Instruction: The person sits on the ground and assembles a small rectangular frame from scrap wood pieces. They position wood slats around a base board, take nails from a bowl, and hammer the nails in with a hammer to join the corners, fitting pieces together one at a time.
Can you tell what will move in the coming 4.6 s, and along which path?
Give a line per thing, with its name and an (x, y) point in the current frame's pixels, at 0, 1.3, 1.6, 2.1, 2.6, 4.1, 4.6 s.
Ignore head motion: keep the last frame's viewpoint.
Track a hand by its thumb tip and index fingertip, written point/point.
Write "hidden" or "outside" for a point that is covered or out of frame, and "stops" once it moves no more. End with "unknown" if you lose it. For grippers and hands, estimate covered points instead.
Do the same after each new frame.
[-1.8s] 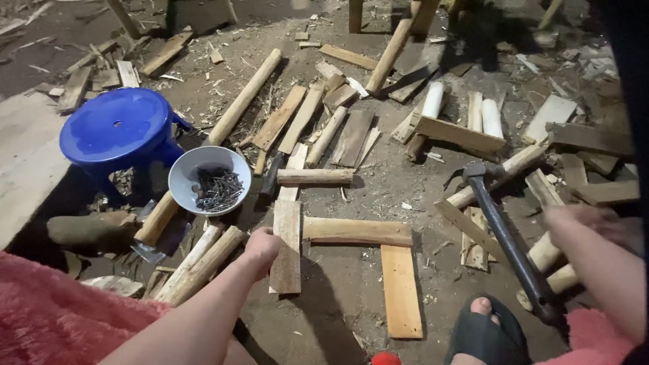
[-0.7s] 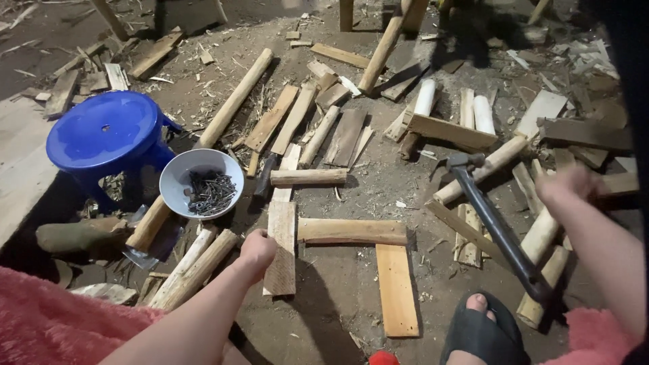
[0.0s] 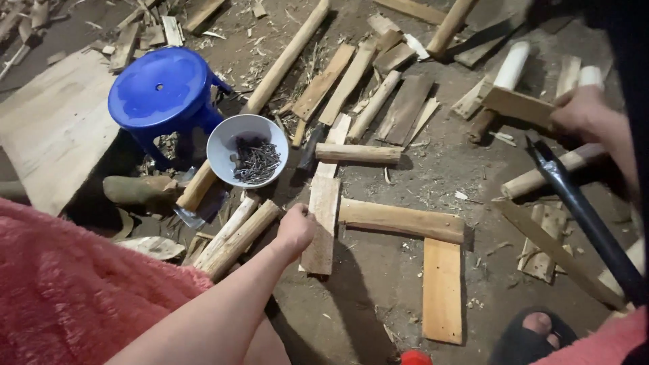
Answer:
wide pale wooden plank: (321, 225) (330, 214) (324, 215) (321, 216) (296, 193) (354, 194) (273, 263)
narrow pale wooden slat: hidden hidden hidden hidden (493, 18) (394, 157) (375, 181)
wooden frame with two white round legs: (527, 107) (463, 91) stops
left hand: (309, 218)/(307, 211) (315, 213)/(313, 209) (311, 213)/(312, 209) (311, 215)/(310, 212) (281, 188)/(280, 186) (383, 175)/(364, 159) (337, 157)/(321, 161)
right hand: (551, 119)/(554, 109) (540, 196)/(534, 188) (496, 204)/(488, 197) (336, 227)/(336, 217) (437, 97)/(438, 86) (409, 190)/(408, 187) (386, 211)/(387, 209)

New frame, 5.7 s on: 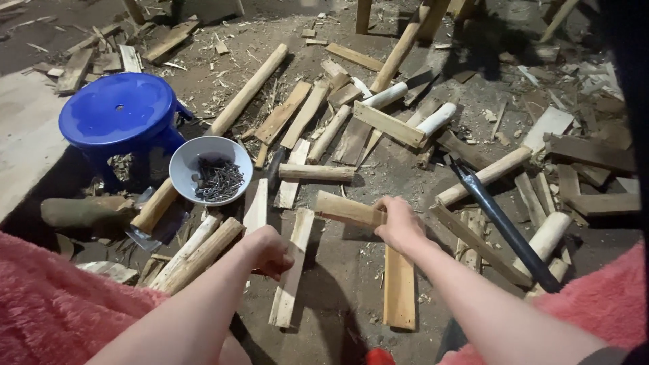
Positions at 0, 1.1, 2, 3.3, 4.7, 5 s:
black-handled claw hammer: (499, 221) (499, 221) (499, 221) (499, 221) (481, 191) (417, 209)
narrow pale wooden slat: (292, 268) (312, 267) (307, 270) (311, 271) (310, 274) (315, 276)
L-shaped piece of log and orange board: (371, 223) (369, 228) (367, 225) (384, 230) (378, 230) (378, 230)
left hand: (293, 270)/(285, 272) (323, 272)/(299, 241) (312, 265)/(298, 251) (317, 213)/(308, 211) (310, 241)/(303, 236) (319, 234)/(309, 233)
right hand: (380, 237)/(376, 214) (375, 234)/(368, 215) (373, 230)/(366, 212) (424, 234)/(430, 237) (464, 184)/(470, 197) (396, 204)/(400, 204)

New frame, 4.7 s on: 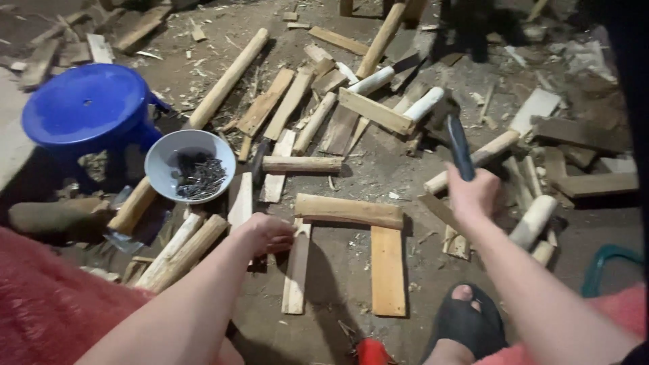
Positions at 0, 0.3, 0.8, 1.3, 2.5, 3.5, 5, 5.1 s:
black-handled claw hammer: (467, 177) (402, 199) (363, 230) (348, 222) (341, 222) (337, 222) (400, 237) (400, 237)
L-shaped piece of log and orange board: (367, 222) (367, 222) (367, 222) (367, 222) (367, 222) (367, 222) (359, 233) (359, 233)
left hand: (296, 232)/(289, 227) (304, 225)/(295, 224) (306, 213)/(298, 210) (301, 211)/(296, 211) (296, 212)/(294, 223) (300, 262)/(290, 253) (300, 266)/(274, 237) (300, 266)/(274, 237)
right hand: (450, 171)/(456, 184) (382, 193)/(386, 193) (343, 231)/(351, 231) (331, 223)/(338, 220) (344, 228)/(345, 221) (334, 225)/(338, 222) (370, 246)/(396, 246) (371, 246)/(398, 246)

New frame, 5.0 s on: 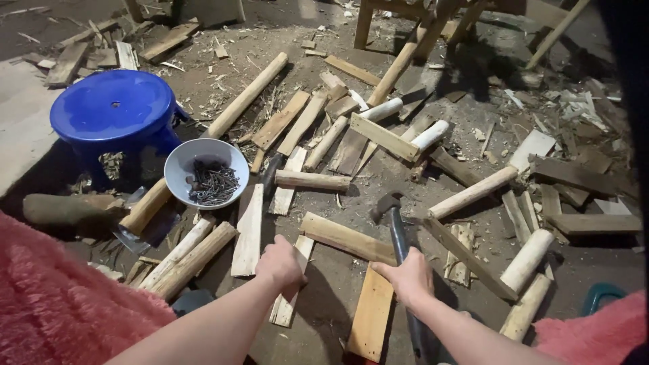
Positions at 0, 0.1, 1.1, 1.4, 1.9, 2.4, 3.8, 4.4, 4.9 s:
black-handled claw hammer: (404, 259) (404, 259) (365, 235) (351, 225) (347, 227) (346, 219) (347, 256) (421, 237) (425, 250)
left hand: (304, 282)/(280, 252) (304, 282)/(280, 252) (294, 267)/(282, 257) (292, 265)/(287, 263) (294, 267)/(286, 266) (293, 278)/(286, 271) (289, 275)/(284, 269) (302, 281)/(278, 256) (294, 276)/(290, 273)
right hand: (374, 266)/(399, 267) (375, 266)/(401, 267) (350, 237)/(362, 251) (334, 222)/(347, 235) (328, 225)/(340, 235) (333, 216)/(338, 222) (340, 255)/(345, 255) (417, 241)/(416, 236) (422, 251)/(426, 241)

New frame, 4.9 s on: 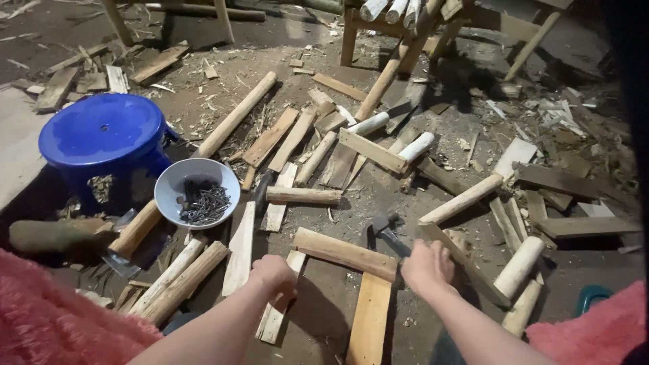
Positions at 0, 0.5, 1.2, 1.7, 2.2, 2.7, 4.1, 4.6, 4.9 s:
black-handled claw hammer: (416, 262) (431, 272) (431, 272) (431, 272) (431, 272) hidden hidden hidden hidden
narrow pale wooden slat: (281, 296) (280, 280) (274, 284) (288, 287) (286, 288) stops
L-shaped piece of log and orange board: (361, 266) (361, 256) (356, 249) (360, 244) (361, 243) (354, 243) (362, 238) stops
left hand: (288, 292)/(284, 289) (298, 290)/(286, 274) (293, 213)/(296, 227) (301, 217)/(298, 220) (297, 218)/(294, 221) (282, 217)/(284, 223) (288, 215)/(290, 227) stops
right hand: (413, 262)/(418, 252) (365, 270)/(377, 252) (363, 261)/(363, 238) (366, 253)/(365, 228) (363, 253)/(381, 225) (375, 218)/(380, 222) (392, 215)/(393, 219) (380, 219)/(384, 221) (378, 221)/(382, 225)

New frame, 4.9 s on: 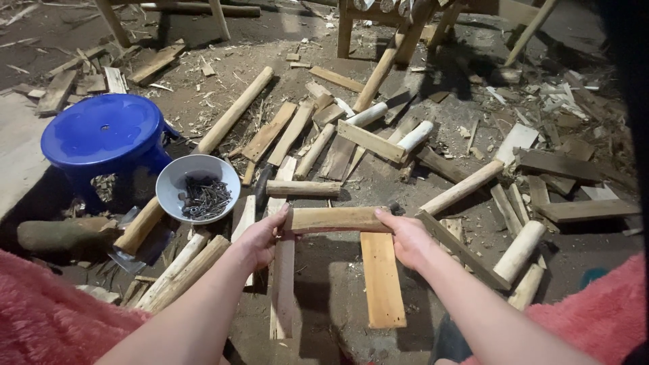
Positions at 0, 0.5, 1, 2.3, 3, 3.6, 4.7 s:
narrow pale wooden slat: (282, 284) (282, 283) (289, 285) (279, 259) (289, 195) (284, 225) (287, 271)
L-shaped piece of log and orange board: (355, 228) (355, 227) (359, 225) (348, 211) (363, 165) (358, 192) (358, 222)
left hand: (283, 207)/(288, 220) (282, 208)/(284, 220) (293, 208)/(292, 228) (278, 198)/(278, 217) (295, 198)/(289, 194) (283, 203)/(282, 218) (295, 197)/(284, 218)
right hand: (374, 212)/(379, 216) (378, 210)/(383, 218) (385, 208)/(390, 216) (372, 236)/(376, 228) (383, 189)/(391, 185) (386, 218)/(387, 214) (385, 246)/(386, 250)

